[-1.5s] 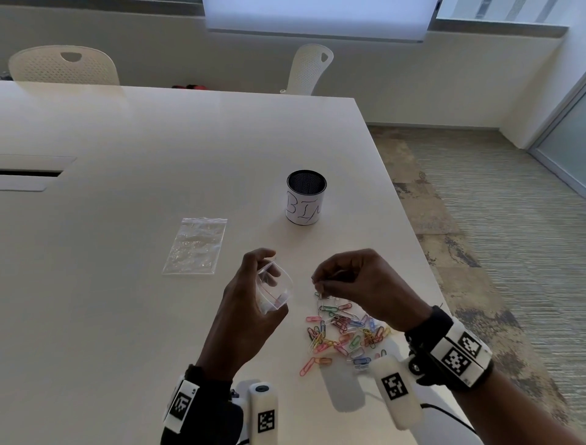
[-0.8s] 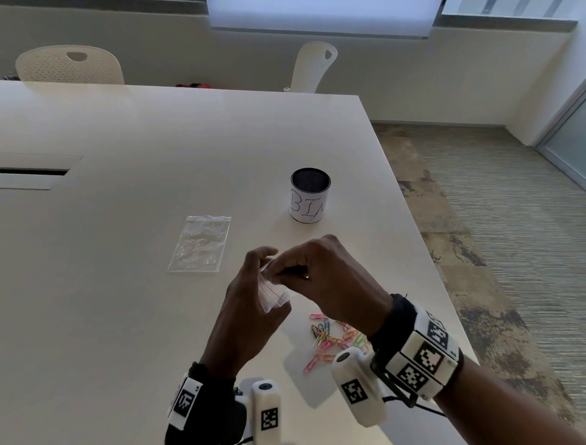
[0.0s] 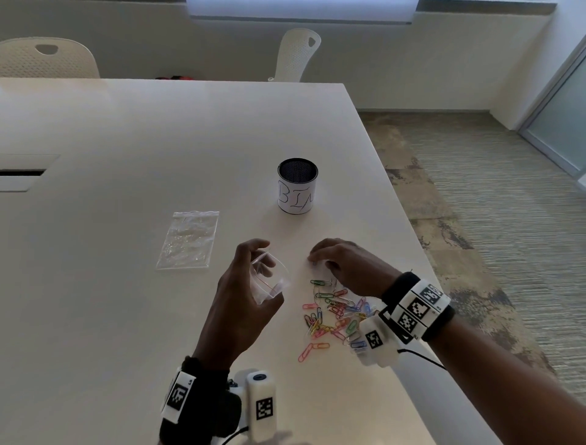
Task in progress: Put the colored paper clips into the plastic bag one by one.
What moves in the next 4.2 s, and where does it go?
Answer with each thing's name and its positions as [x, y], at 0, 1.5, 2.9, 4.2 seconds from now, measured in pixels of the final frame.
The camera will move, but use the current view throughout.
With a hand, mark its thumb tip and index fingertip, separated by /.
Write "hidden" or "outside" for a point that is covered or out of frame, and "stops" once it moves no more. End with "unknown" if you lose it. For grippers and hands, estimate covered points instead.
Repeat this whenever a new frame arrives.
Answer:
left hand: [284, 290]/[267, 247] [286, 292]/[270, 250] [279, 299]/[269, 252] [292, 298]/[278, 253]
right hand: [328, 261]/[310, 261] [333, 291]/[328, 291] [269, 275]/[257, 274] [357, 331]/[361, 297]

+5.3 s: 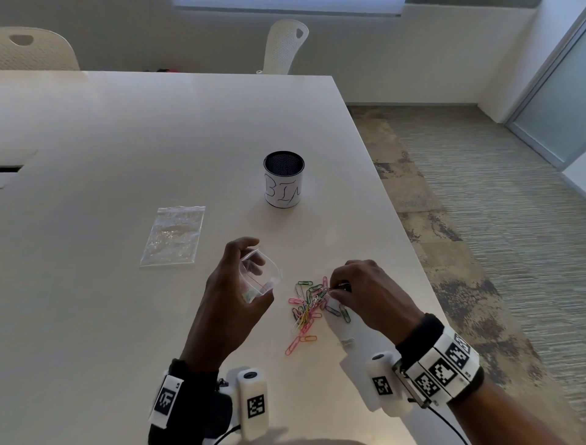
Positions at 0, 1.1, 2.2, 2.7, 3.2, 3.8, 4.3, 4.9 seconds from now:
bunch of colored paper clips: [313, 306] [313, 306] [299, 307] [303, 304] [310, 304] stops
right hand: [329, 292]/[329, 290] [263, 262]/[254, 252] [302, 319]/[287, 297] [308, 305]/[299, 302] [320, 285]/[311, 279] [279, 263]/[271, 249] [262, 265]/[254, 259] [291, 260]/[284, 258]

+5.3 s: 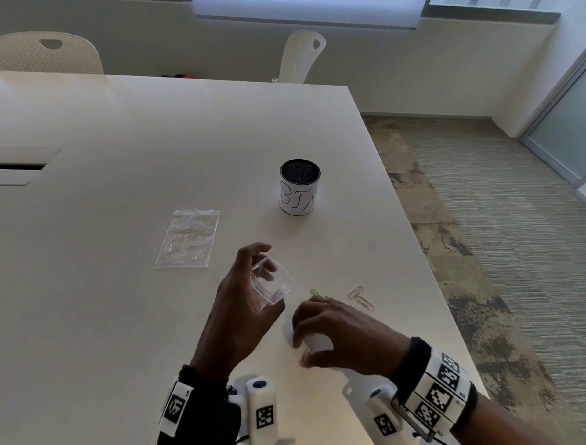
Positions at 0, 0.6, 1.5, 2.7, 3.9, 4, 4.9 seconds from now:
bunch of colored paper clips: [330, 314] [328, 313] [340, 307] hidden [343, 316] stops
right hand: [303, 361]/[295, 344] [315, 336]/[310, 292] [337, 287]/[331, 282] [281, 270]/[276, 263] [269, 266]/[275, 262] [274, 260]/[279, 257] [356, 294]/[357, 272]

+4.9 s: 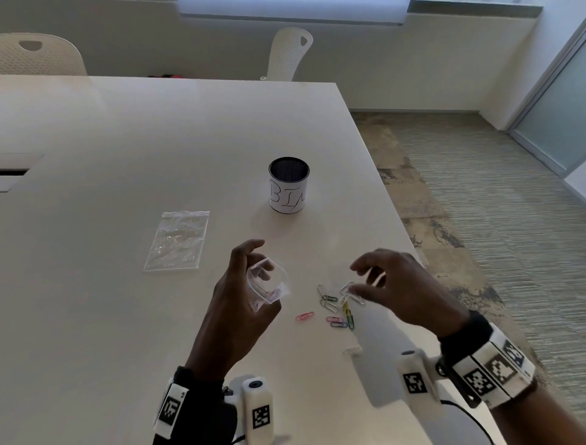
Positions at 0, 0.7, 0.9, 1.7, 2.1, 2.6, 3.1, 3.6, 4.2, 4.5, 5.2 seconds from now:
bunch of colored paper clips: [337, 307] [327, 297] [321, 294] [323, 297] [323, 297] [323, 297] [323, 297] [323, 297] [320, 294] [316, 306] [316, 307]
right hand: [347, 289]/[348, 268] [329, 303]/[329, 298] [330, 295]/[329, 298] [306, 262]/[306, 258] [276, 277]/[269, 268] [347, 345]/[342, 338] [342, 347]/[336, 341] [351, 367]/[335, 280] [320, 310]/[307, 284] [319, 297]/[314, 300] [309, 268]/[311, 263]

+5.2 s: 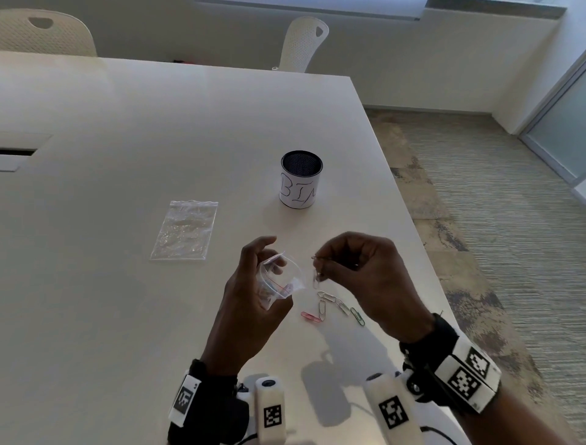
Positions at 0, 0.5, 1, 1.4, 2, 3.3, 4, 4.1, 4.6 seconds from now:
bunch of colored paper clips: [331, 307] [331, 307] [331, 307] [318, 308] [313, 304] hidden hidden hidden hidden
right hand: [321, 266]/[324, 262] [312, 255]/[310, 252] [351, 309]/[346, 295] [304, 316]/[312, 292] [319, 301]/[316, 300] [323, 278]/[319, 274] [326, 312]/[323, 302] [326, 313]/[322, 307] [313, 270]/[313, 265]

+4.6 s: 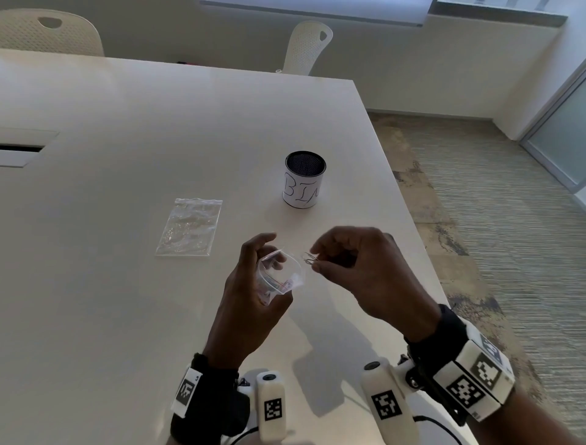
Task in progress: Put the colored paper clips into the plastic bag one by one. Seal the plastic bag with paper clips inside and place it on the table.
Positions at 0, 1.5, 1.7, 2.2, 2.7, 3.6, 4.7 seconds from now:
clear zip plastic bag: [279, 276] [290, 283] [304, 274] [322, 309] [321, 311] [324, 316] [272, 251]
bunch of colored paper clips: hidden [288, 298] [298, 287] [322, 327] [321, 327] [322, 329] [274, 268]
left hand: [288, 291]/[273, 240] [276, 267]/[268, 269] [288, 267]/[288, 253] [295, 280]/[297, 266] [313, 281]/[310, 273] [314, 288]/[311, 284] [226, 223]/[220, 205]
right hand: [316, 267]/[317, 262] [319, 246]/[314, 248] [338, 273]/[330, 261] [341, 268]/[345, 279] [325, 280]/[323, 276] [326, 286]/[331, 288] [275, 272]/[272, 260]

